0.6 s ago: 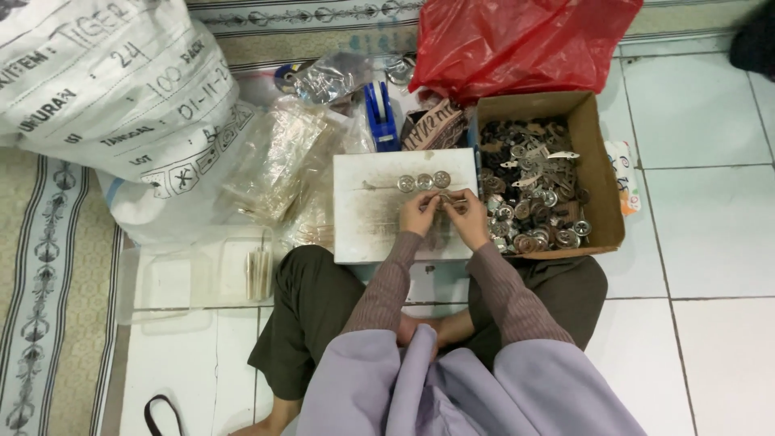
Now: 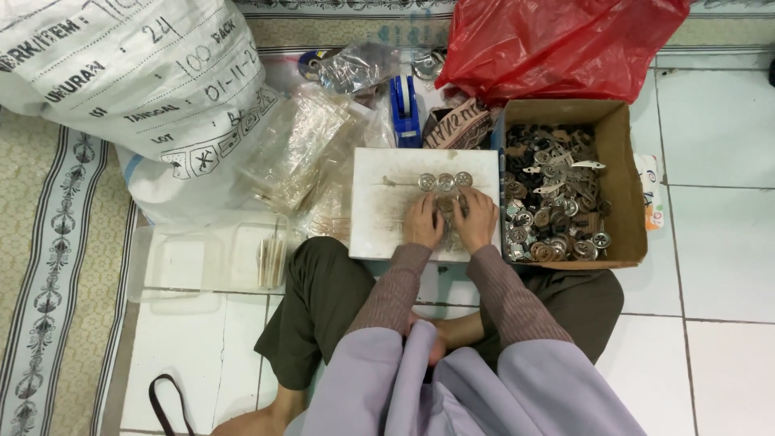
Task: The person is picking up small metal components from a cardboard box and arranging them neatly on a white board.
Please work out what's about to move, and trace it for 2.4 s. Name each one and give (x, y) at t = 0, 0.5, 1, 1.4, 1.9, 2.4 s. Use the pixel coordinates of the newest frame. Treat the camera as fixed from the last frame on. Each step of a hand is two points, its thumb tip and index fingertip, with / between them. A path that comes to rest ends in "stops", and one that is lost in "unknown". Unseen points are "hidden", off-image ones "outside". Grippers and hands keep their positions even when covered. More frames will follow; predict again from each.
left hand: (437, 211)/(434, 193) (450, 217)/(452, 199) (448, 217)/(452, 199) (439, 201)/(438, 184) (533, 240)/(534, 219) (532, 234)/(533, 222)
right hand: (454, 199)/(459, 189) (453, 214)/(458, 200) (454, 214)/(459, 201) (494, 211)/(496, 200) (544, 224)/(546, 215) (547, 235)/(548, 221)

